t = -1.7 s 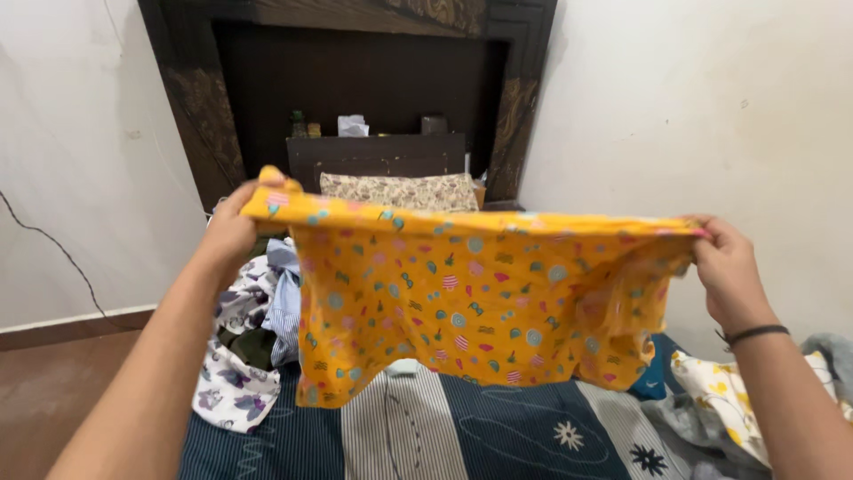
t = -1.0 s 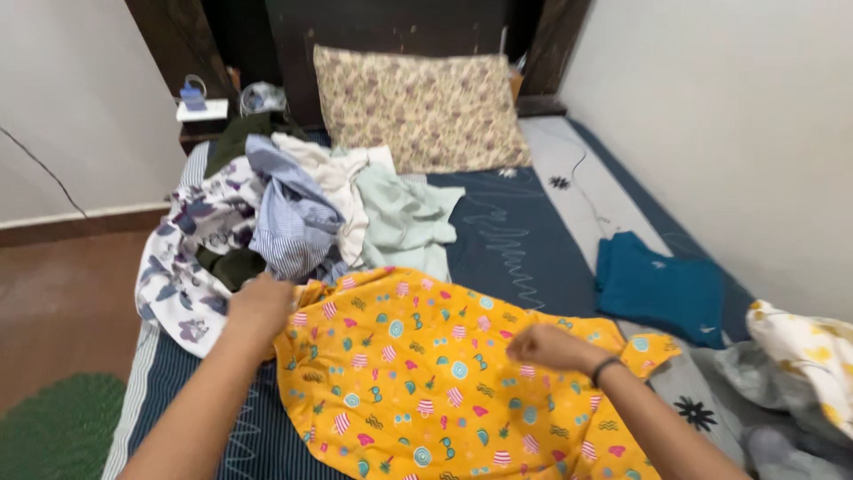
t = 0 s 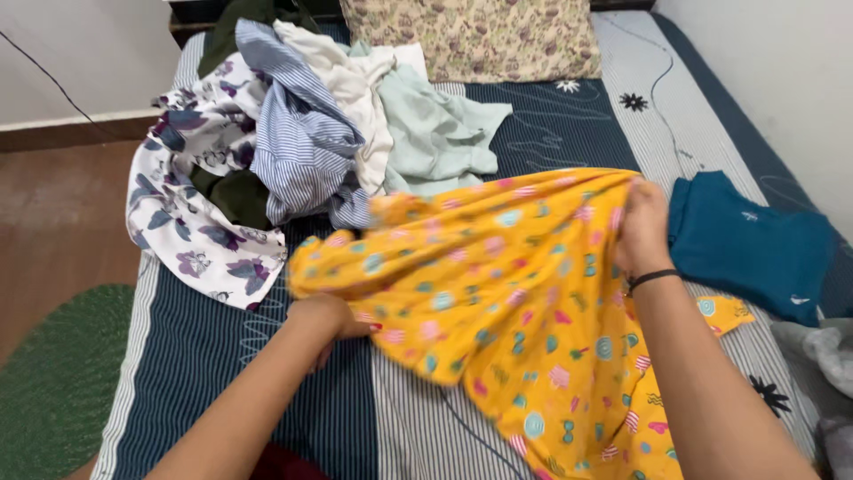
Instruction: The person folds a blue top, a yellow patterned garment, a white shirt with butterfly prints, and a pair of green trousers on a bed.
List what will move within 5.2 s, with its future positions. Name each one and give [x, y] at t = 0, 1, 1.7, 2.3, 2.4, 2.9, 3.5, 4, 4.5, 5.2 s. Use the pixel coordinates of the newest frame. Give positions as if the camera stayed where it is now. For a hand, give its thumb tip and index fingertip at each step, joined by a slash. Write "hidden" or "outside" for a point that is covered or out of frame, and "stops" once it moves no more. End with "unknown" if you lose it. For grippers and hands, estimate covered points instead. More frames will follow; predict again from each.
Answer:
yellow patterned garment: [520, 293] [541, 285] [573, 207] [641, 203] [622, 187] [618, 208] [575, 219] [642, 208] [785, 230] [664, 244]
left hand: [378, 323]/[326, 347] [345, 133]/[345, 156] outside outside outside outside outside outside outside outside
right hand: [634, 179]/[617, 177] [774, 133]/[750, 143] outside outside outside outside outside outside outside outside

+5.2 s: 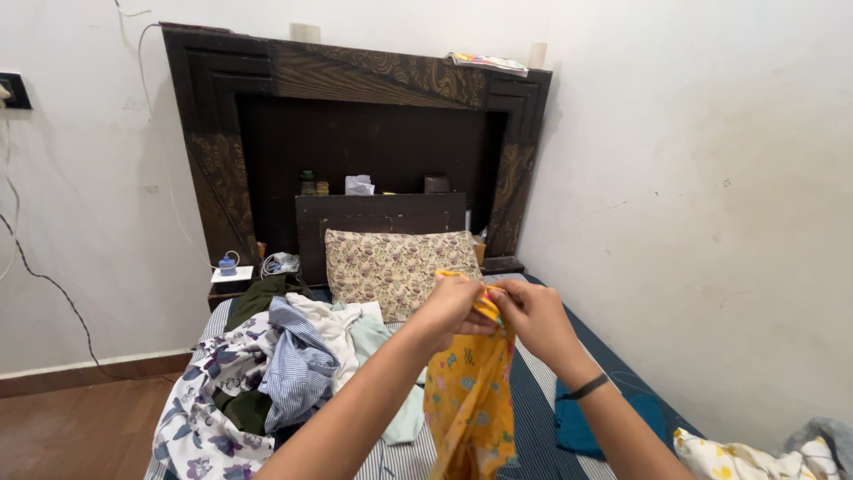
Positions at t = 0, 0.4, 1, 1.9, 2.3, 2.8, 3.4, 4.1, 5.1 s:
yellow patterned garment: [471, 387] [489, 397] [520, 399] [558, 416] [530, 364] [502, 323] [499, 403] [470, 437] outside
left hand: [483, 289]/[496, 299] [500, 314]/[488, 279] [464, 321]/[454, 309] [440, 359]/[436, 352] [448, 280]/[440, 277] [440, 261]/[434, 262] [425, 297]/[419, 295] [418, 394]/[413, 390] [424, 478]/[412, 459]
right hand: [492, 292]/[488, 288] [511, 306]/[501, 302] [573, 309]/[572, 305] [610, 324]/[611, 324] [625, 290]/[623, 288] [583, 269]/[579, 265] [573, 309]/[569, 302] [528, 391]/[527, 384] outside/[511, 459]

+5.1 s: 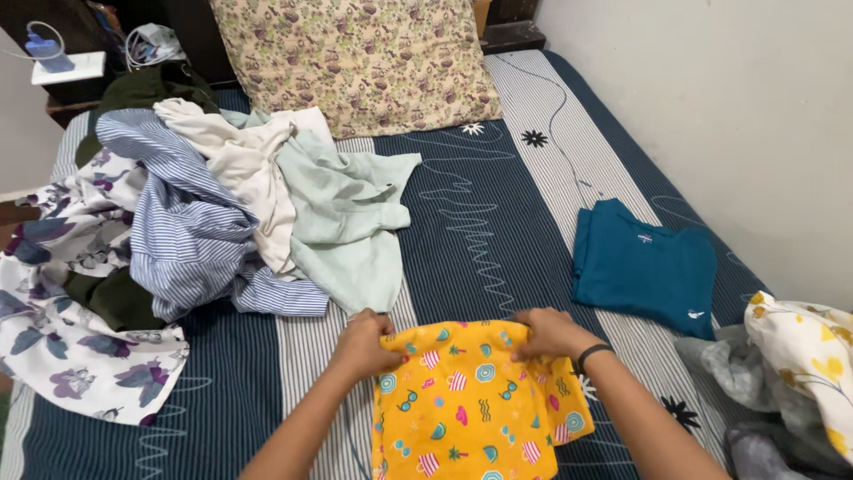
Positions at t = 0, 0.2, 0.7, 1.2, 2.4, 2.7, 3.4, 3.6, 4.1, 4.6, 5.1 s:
yellow patterned garment: [469, 400] [473, 391] [643, 307] [659, 286] [659, 245] stops
white butterfly-print shirt: [73, 293] [73, 293] [73, 293] [73, 293] [73, 293] [73, 293] [37, 285] [38, 279] [171, 294] [471, 400] outside
blue striped shirt: [189, 227] [189, 227] [189, 227] [189, 227] [189, 227] [212, 202] [214, 191] stops
left hand: [405, 357]/[389, 333] [414, 351]/[407, 341] [597, 210]/[576, 208] [631, 308]/[636, 275] [194, 302]/[179, 269] [259, 300]/[232, 264] [111, 330]/[95, 314] [101, 335]/[83, 320] [128, 368]/[46, 307] [224, 308]/[246, 284] [308, 317]/[375, 327]
right hand: [516, 362]/[516, 321] [532, 346]/[528, 336] [744, 247]/[734, 239] [645, 277]/[666, 256] [275, 241]/[294, 215] [233, 254]/[264, 193] [104, 277]/[80, 254] [93, 260]/[94, 241] [436, 191]/[423, 197] [837, 310]/[797, 316] [604, 411]/[634, 345]

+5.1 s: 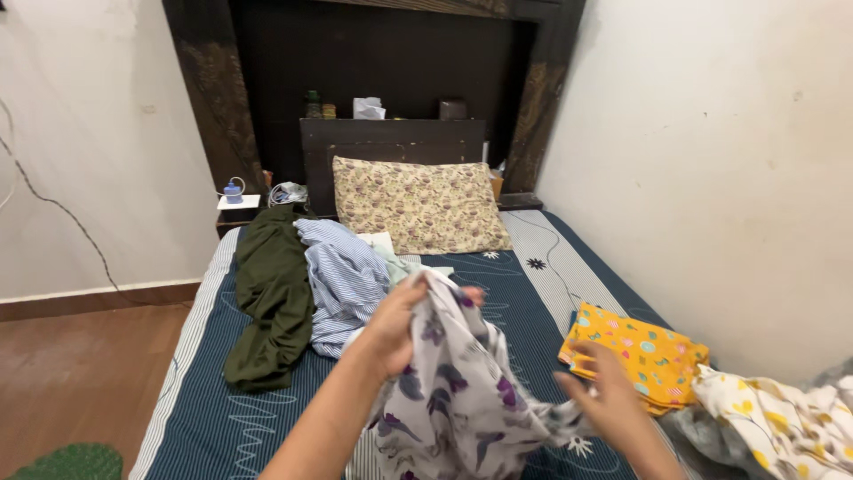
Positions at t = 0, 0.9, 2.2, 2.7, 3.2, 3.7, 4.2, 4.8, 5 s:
white butterfly-print shirt: [453, 393] [516, 407] [490, 424] [474, 407] [527, 429] [503, 430] [483, 451] [493, 447] [485, 439]
left hand: [425, 274]/[448, 281] [448, 356]/[463, 358] [452, 314]/[488, 324] [421, 309]/[419, 287] [499, 398]/[490, 375] [471, 341]/[494, 350] [497, 370]/[498, 372] [498, 387]/[487, 362] [478, 349]/[483, 352]
right hand: [563, 382]/[579, 347] [600, 312]/[579, 319] [542, 354]/[549, 335] [546, 373]/[528, 370] [563, 350]/[545, 352] [552, 369]/[563, 350] [495, 397]/[492, 398] [543, 355]/[531, 344] [544, 361]/[542, 355]

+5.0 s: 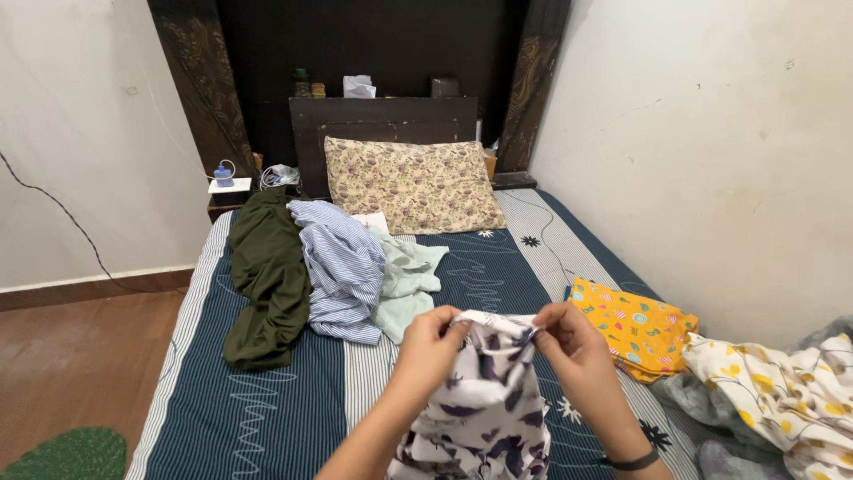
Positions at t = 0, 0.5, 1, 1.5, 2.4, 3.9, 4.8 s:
white butterfly-print shirt: [480, 407] [475, 406] [486, 397] [462, 392] [498, 391] [453, 396] [463, 406]
left hand: [471, 322]/[476, 325] [460, 307]/[476, 322] [451, 326]/[452, 310] [467, 321]/[465, 313] [474, 394]/[452, 364] [477, 313]/[489, 322] [459, 322]/[473, 334]
right hand: [536, 331]/[534, 325] [490, 363]/[495, 341] [560, 312]/[546, 302] [562, 298]/[547, 290] [538, 314]/[520, 318] [471, 405]/[484, 373] [485, 391]/[504, 410]

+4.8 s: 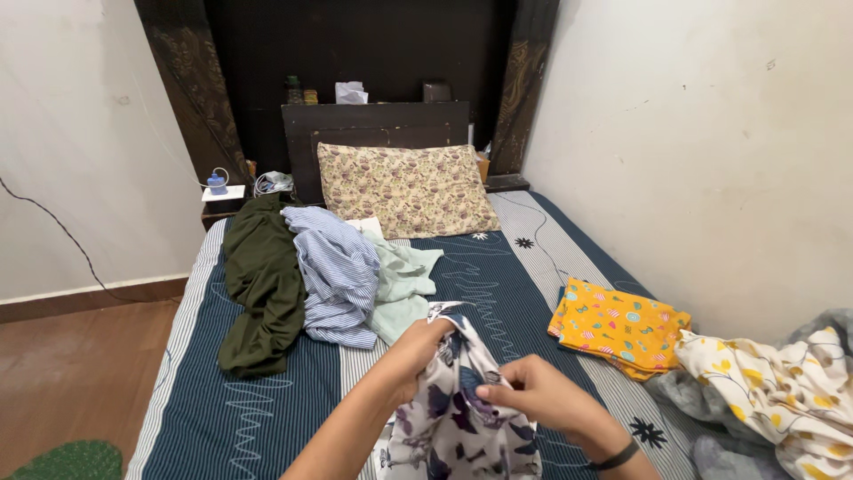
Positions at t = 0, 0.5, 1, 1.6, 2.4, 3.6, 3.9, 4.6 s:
white butterfly-print shirt: [460, 407] [472, 406] [490, 409] [471, 415] [458, 402] [427, 374] [424, 374] [420, 363]
left hand: [453, 323]/[468, 335] [454, 365]/[442, 343] [483, 347]/[477, 348] [469, 330]/[470, 314] [438, 298]/[460, 314] [432, 435]/[427, 374] [392, 383]/[397, 380] [423, 439]/[412, 401]
right hand: [481, 391]/[500, 409] [554, 304]/[556, 304] [538, 314]/[525, 313] [502, 343]/[505, 337] [540, 307]/[517, 310] [491, 421]/[516, 443] [495, 410]/[501, 424] [485, 384]/[494, 368]

